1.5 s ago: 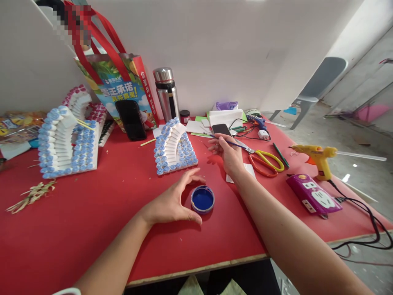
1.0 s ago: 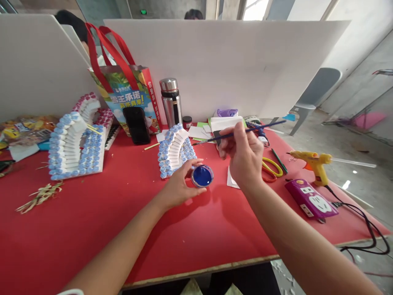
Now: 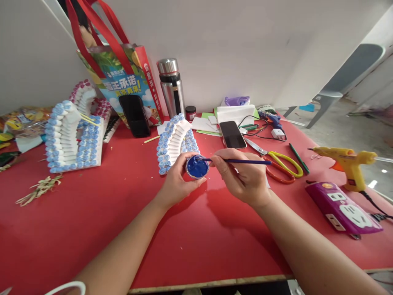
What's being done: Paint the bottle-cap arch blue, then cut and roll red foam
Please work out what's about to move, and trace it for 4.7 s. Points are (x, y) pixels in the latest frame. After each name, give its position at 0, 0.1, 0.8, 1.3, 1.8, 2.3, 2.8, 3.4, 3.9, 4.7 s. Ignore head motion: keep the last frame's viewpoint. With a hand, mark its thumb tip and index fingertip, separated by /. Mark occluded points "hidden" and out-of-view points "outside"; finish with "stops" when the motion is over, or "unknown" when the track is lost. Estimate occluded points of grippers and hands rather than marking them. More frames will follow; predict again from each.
thin blue paintbrush: (235, 161) (231, 162) (228, 161) (226, 159) (229, 157) (224, 158) (224, 159) (224, 158) (226, 157) (222, 157)

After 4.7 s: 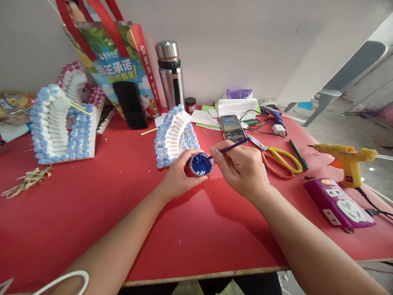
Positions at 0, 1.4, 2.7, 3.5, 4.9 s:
left hand: (207, 177)/(205, 154) (210, 182)/(209, 160) (209, 182)/(209, 160) (209, 182)/(210, 162) (209, 183)/(210, 164)
right hand: (213, 153)/(214, 161) (211, 157)/(212, 166) (211, 156)/(213, 165) (210, 156)/(212, 168) (208, 158)/(214, 170)

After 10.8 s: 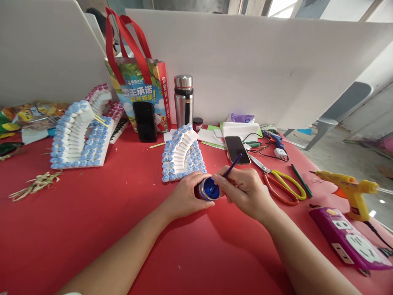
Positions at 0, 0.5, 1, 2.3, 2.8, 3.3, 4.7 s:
small jar of blue paint: (208, 188) (208, 189) (209, 188) (206, 181) (208, 181) (208, 182) (210, 186)
thin blue paintbrush: (226, 173) (226, 174) (229, 170) (246, 159) (243, 163) (242, 162) (233, 168)
left hand: (213, 202)/(215, 183) (214, 203)/(216, 184) (214, 202)/(216, 184) (212, 192)/(210, 170) (212, 193)/(211, 169) (213, 194)/(211, 171) (213, 199)/(215, 176)
right hand: (216, 176)/(219, 187) (216, 178)/(220, 190) (216, 177)/(219, 186) (240, 154)/(236, 164) (228, 165)/(226, 177) (233, 158)/(230, 170) (220, 173)/(224, 185)

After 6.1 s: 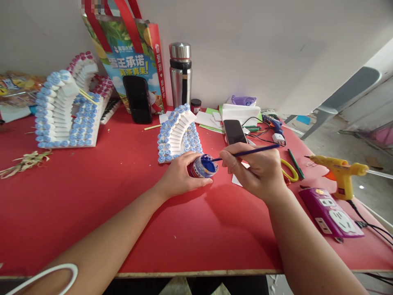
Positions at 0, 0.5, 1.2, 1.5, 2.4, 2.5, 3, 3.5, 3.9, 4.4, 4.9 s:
thin blue paintbrush: (242, 153) (240, 167) (240, 166) (239, 171) (245, 151) (241, 146) (248, 150) (240, 152) (231, 158) (243, 155) (244, 154)
right hand: (227, 157)/(227, 168) (223, 166)/(219, 166) (223, 162)/(224, 166) (219, 165)/(218, 166) (223, 154)/(221, 162) (226, 146)/(224, 159) (228, 154)/(233, 168) (223, 157)/(230, 167) (220, 162)/(228, 171) (224, 159)/(232, 177) (224, 156)/(232, 173)

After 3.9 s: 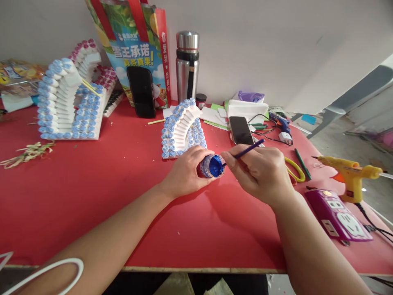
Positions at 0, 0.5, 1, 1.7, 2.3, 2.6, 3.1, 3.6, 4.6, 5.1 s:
thin blue paintbrush: (239, 155) (255, 152) (255, 151) (243, 145) (236, 149) (235, 149) (235, 147) (239, 144) (240, 146) (236, 148)
right hand: (228, 158)/(235, 169) (233, 156)/(241, 175) (233, 153)/(241, 171) (223, 153)/(227, 167) (220, 155)/(226, 170) (220, 155)/(227, 170) (221, 151)/(227, 165) (222, 151)/(225, 166) (224, 149)/(225, 163) (221, 151)/(225, 167)

